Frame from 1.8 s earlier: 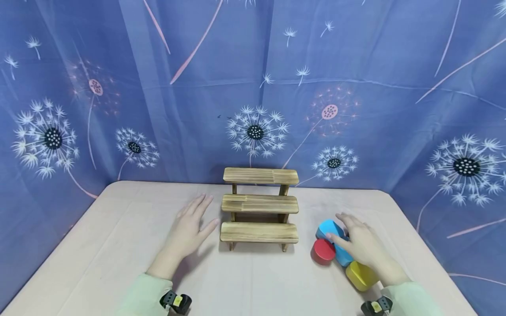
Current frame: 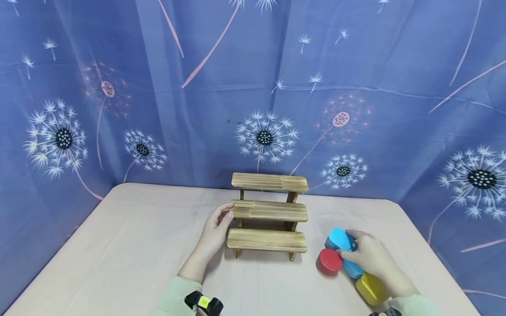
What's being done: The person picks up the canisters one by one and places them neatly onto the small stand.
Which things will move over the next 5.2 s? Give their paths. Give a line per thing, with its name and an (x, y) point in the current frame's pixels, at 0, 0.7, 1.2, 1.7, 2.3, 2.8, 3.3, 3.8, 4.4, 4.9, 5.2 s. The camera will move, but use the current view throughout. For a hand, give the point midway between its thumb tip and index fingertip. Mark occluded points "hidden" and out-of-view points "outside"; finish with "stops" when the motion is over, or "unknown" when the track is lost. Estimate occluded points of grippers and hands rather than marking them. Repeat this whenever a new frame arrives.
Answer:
blue rounded-square canister: (338, 241) (341, 237) (341, 230) (344, 223) (345, 217) (340, 214) (333, 209) (326, 204) (322, 197) (318, 191) (313, 187)
right hand: (345, 241) (347, 234) (347, 226) (350, 220) (352, 214) (347, 211) (340, 205) (334, 202) (330, 192) (326, 186) (323, 183)

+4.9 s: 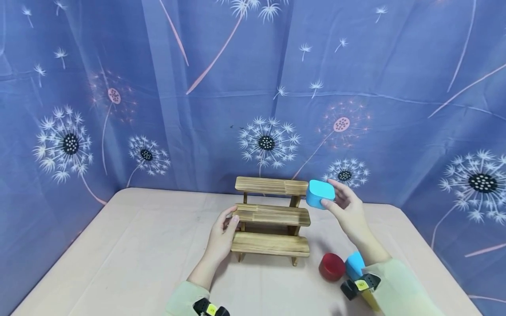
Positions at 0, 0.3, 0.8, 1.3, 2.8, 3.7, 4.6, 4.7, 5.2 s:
blue rounded-square canister: (320, 195) (315, 191) (306, 187) (297, 184) (262, 176) (253, 177) (250, 178) stops
right hand: (328, 189) (324, 186) (315, 183) (304, 179) (268, 171) (261, 172) (259, 176) stops

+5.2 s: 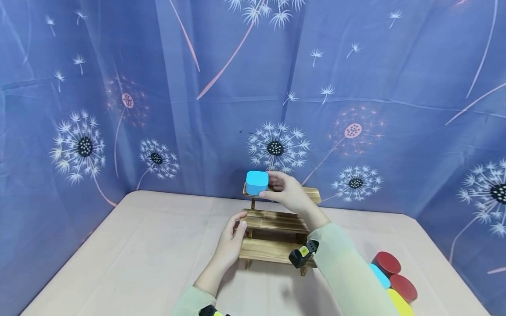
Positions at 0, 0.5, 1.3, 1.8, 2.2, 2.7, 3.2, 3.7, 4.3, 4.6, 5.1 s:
right hand: (266, 182) (266, 182) (277, 182) (289, 191) (299, 200) (312, 212) (323, 222) (340, 227) (356, 236) (363, 245) (370, 259)

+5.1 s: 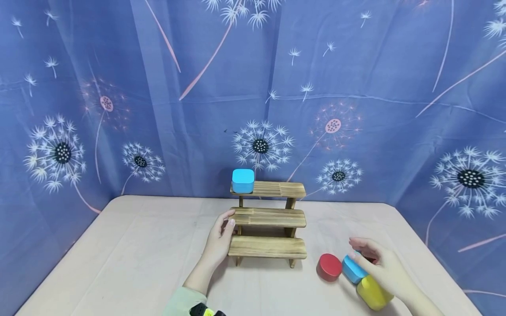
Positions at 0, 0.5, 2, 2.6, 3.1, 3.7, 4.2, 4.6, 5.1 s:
blue rounded-square canister: (356, 268) (356, 268) (356, 263) (357, 258) (357, 254) (354, 247) (349, 242) (346, 238) (339, 229)
right hand: (353, 247) (355, 255) (359, 265) (361, 258) (362, 253) (361, 247) (357, 242) (355, 236) (348, 226)

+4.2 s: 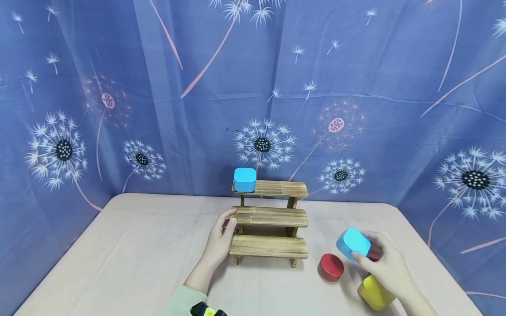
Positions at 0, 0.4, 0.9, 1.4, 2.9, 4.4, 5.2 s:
blue rounded-square canister: (353, 244) (351, 240) (345, 230) (336, 222) (317, 203) (297, 185) (284, 179)
right hand: (359, 243) (357, 237) (350, 226) (343, 217) (326, 199) (304, 180) (289, 173)

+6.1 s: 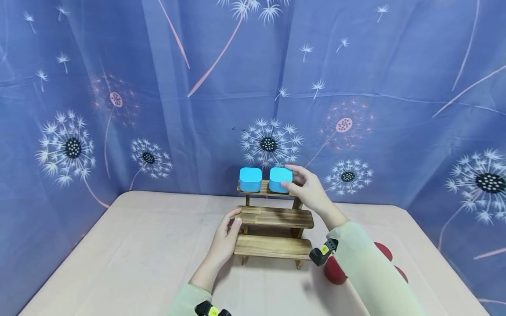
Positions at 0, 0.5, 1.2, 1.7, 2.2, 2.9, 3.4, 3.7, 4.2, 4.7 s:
right hand: (286, 174) (286, 174) (283, 175) (282, 174) (283, 173) (287, 173) (291, 171) (295, 170) (305, 178) (313, 187)

